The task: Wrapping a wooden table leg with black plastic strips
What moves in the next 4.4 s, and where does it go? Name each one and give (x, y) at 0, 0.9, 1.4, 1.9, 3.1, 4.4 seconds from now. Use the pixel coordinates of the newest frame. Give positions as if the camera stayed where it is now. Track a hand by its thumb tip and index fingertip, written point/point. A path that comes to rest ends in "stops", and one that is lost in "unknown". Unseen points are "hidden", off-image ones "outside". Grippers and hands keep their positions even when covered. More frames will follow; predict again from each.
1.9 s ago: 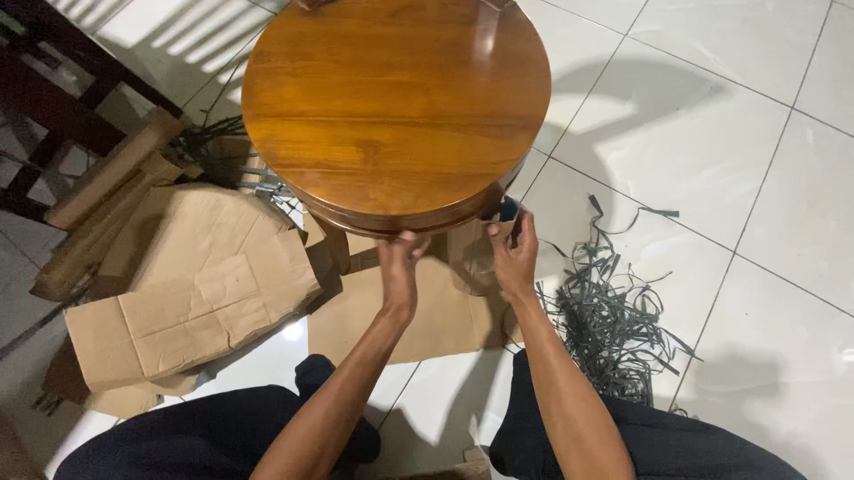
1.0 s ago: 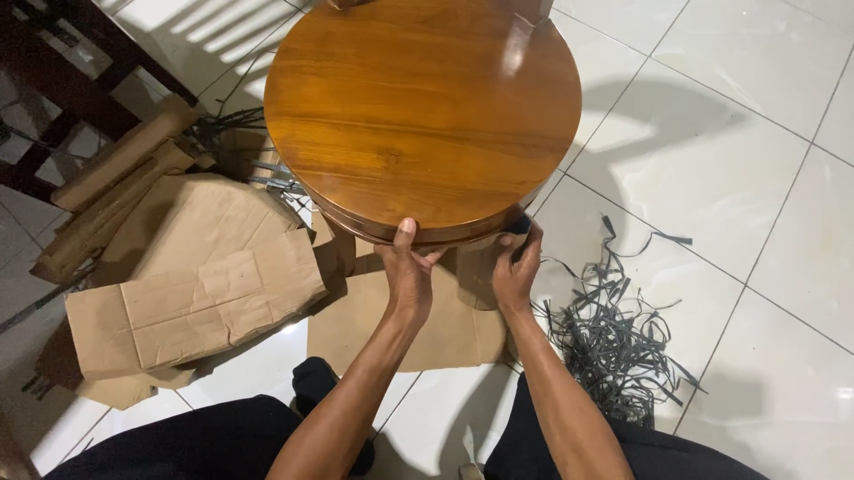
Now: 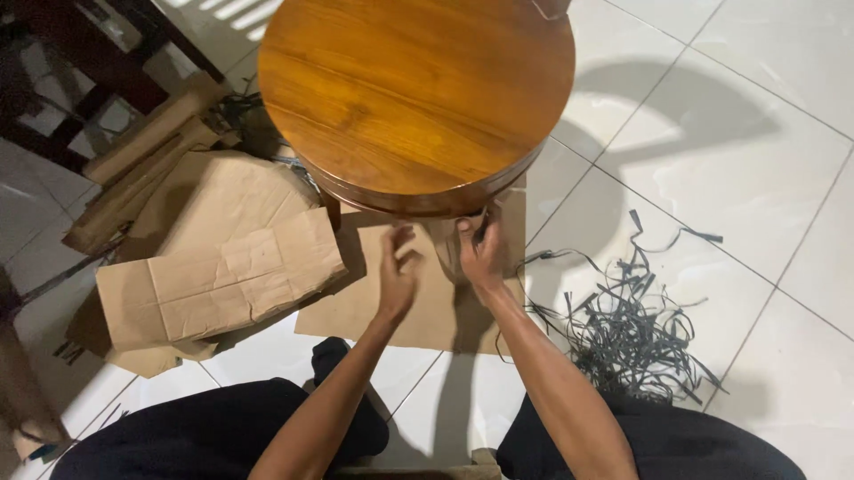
folded cardboard sleeve: (448, 245) (463, 231) (458, 229) (460, 243) hidden (456, 239)
left hand: (421, 255)/(398, 221) (452, 244)/(434, 217) (459, 239)/(446, 217) (430, 222)/(454, 218) (449, 232)/(464, 229) (468, 248)/(451, 214)
right hand: (462, 228)/(475, 204) (470, 224)/(480, 195) (459, 226)/(467, 200) (493, 214)/(480, 200) (584, 178)/(585, 170) (483, 212)/(472, 204)

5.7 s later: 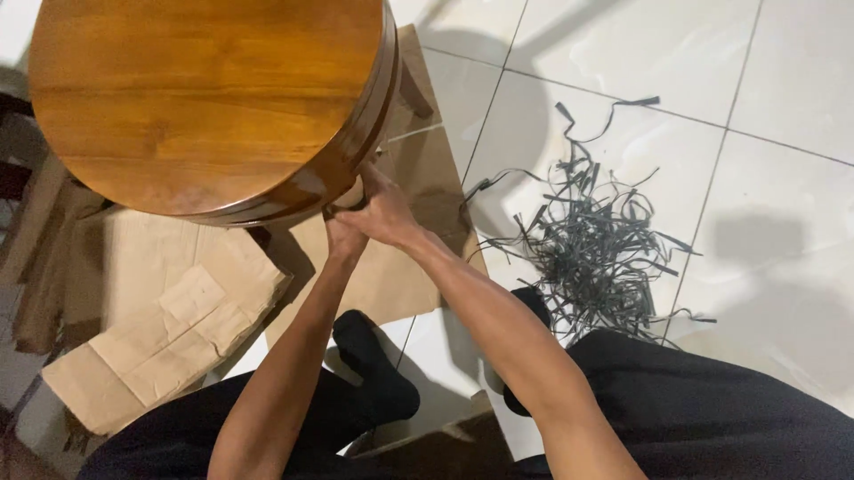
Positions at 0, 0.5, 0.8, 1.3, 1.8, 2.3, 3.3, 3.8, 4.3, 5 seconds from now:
folded cardboard sleeve: (352, 197) (372, 204) (381, 198) (384, 195) (386, 197) (376, 215) (380, 209) stops
black plastic strip: hidden hidden (477, 214) (428, 157) (389, 183) (345, 210) (342, 220) (346, 228) (350, 213) (356, 218)
left hand: (378, 209)/(354, 188) (376, 197)/(340, 179) (396, 192)/(351, 176) (400, 186)/(370, 168) (385, 207)/(378, 187) (344, 211)/(354, 201) (346, 227)/(346, 228) (360, 242)/(359, 242) (360, 226)/(356, 228) (366, 226)/(362, 218)
right hand: (330, 216)/(344, 159) (471, 191)/(471, 189) (470, 224)/(479, 217) (422, 153)/(416, 151) (364, 208)/(374, 159) (353, 213)/(362, 184) (389, 211)/(384, 205) (369, 220)/(356, 217) (374, 220)/(367, 222) (386, 213)/(365, 215)

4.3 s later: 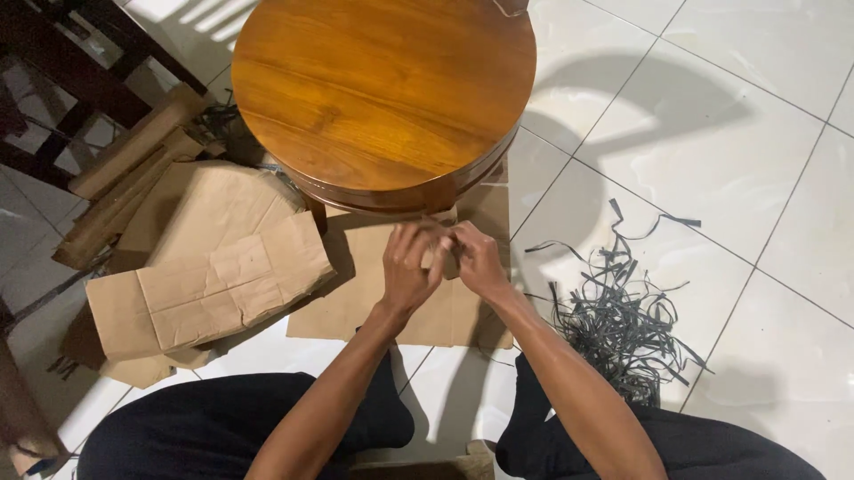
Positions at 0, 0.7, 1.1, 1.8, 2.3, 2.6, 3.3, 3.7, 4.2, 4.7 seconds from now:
black plastic strip: (434, 228) (430, 234) (436, 230) (441, 235) (434, 225) (436, 223) (442, 219) (442, 218) (451, 219) (453, 234)
left hand: (445, 241)/(441, 241) (434, 243)/(431, 237) (436, 232)/(424, 238) (423, 236)/(428, 231) (409, 229)/(415, 233) (408, 230)/(414, 234) (434, 226)/(429, 232) (436, 227)/(430, 231) (445, 229)/(445, 233) (448, 227)/(445, 228)
right hand: (447, 240)/(439, 240) (459, 237)/(442, 234) (460, 237)/(447, 232) (467, 228)/(459, 225) (471, 207)/(468, 210) (469, 206)/(462, 215) (464, 190)/(463, 199) (462, 187)/(459, 201) (465, 189)/(461, 208) (462, 241)/(458, 248)

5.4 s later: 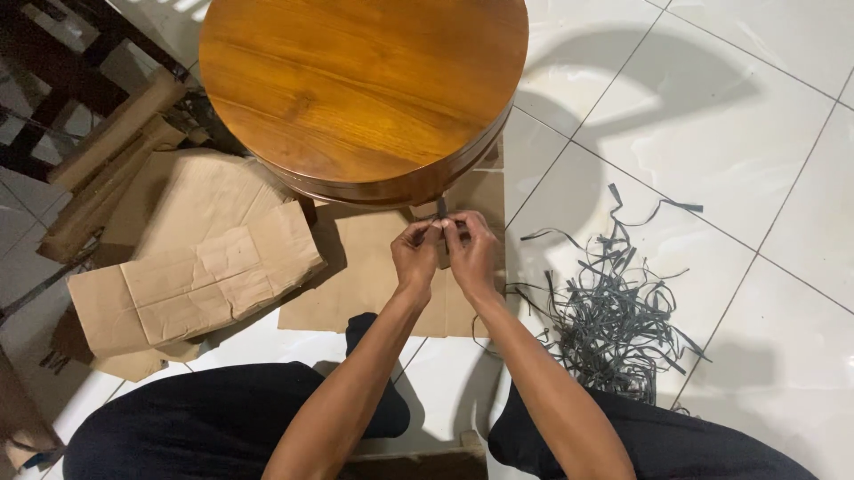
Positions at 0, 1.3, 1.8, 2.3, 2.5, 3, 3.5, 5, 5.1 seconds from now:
black plastic strip: (474, 328) (474, 328) (474, 328) (474, 328) (474, 328) (474, 328) (474, 328) (499, 291) (501, 253)
left hand: (439, 224)/(442, 222) (428, 228)/(432, 222) (435, 225)/(432, 223) (437, 226)/(436, 224) (433, 228)/(435, 229) (427, 230)/(430, 233) (436, 230)/(412, 210) (424, 245)/(402, 219) (420, 243)/(404, 214)
right hand: (451, 216)/(448, 219) (448, 229)/(442, 221) (444, 220)/(438, 223) (453, 213)/(451, 225) (460, 210)/(453, 211) (457, 196)/(454, 205) (461, 198)/(456, 199) (496, 266)/(496, 271) (496, 242)/(498, 245)

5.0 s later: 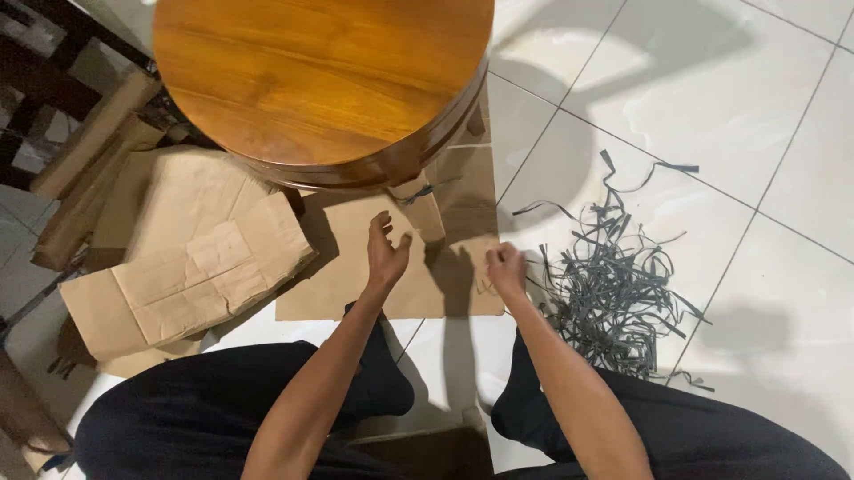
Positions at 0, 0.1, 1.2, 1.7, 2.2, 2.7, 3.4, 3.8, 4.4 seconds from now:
black plastic strip: (488, 277) (486, 239) (404, 211) (416, 220) (417, 237) (430, 235) (435, 233) stops
left hand: (410, 235)/(387, 211) (407, 234)/(388, 205) (400, 224)/(394, 196) (394, 222)/(401, 223) (416, 228)/(421, 225) (432, 226)/(431, 225) (431, 223)/(430, 229) (428, 224)/(432, 235) (432, 230)/(430, 238)
right hand: (488, 251)/(490, 257) (486, 227)/(489, 231) (415, 221)/(425, 209) (442, 218)/(446, 226) (425, 236)/(420, 237) (429, 243)/(429, 242) (448, 228)/(444, 235) (453, 219)/(443, 227) (439, 221)/(437, 225)

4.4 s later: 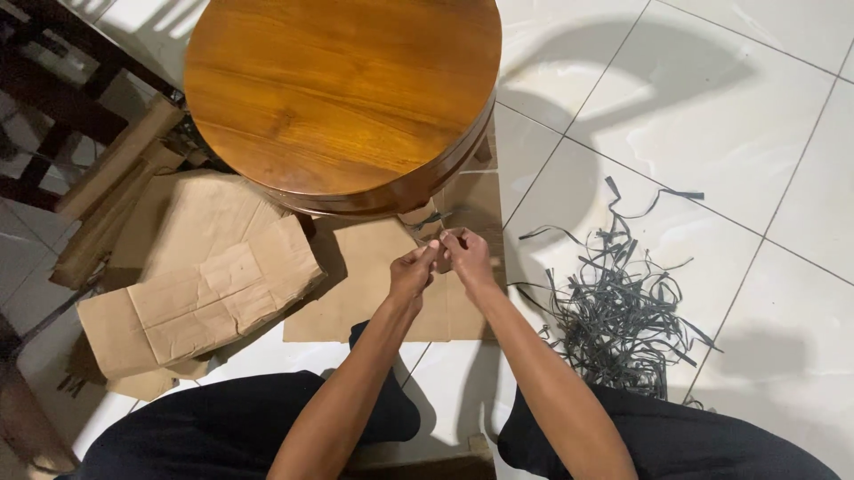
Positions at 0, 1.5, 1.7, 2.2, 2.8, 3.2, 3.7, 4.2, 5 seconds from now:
right hand: (445, 234)/(443, 238) (453, 210)/(454, 212) (452, 230)/(449, 217) (450, 230)/(455, 227) (439, 240)/(438, 235) (444, 233)/(442, 230) (449, 228)/(449, 225) stops

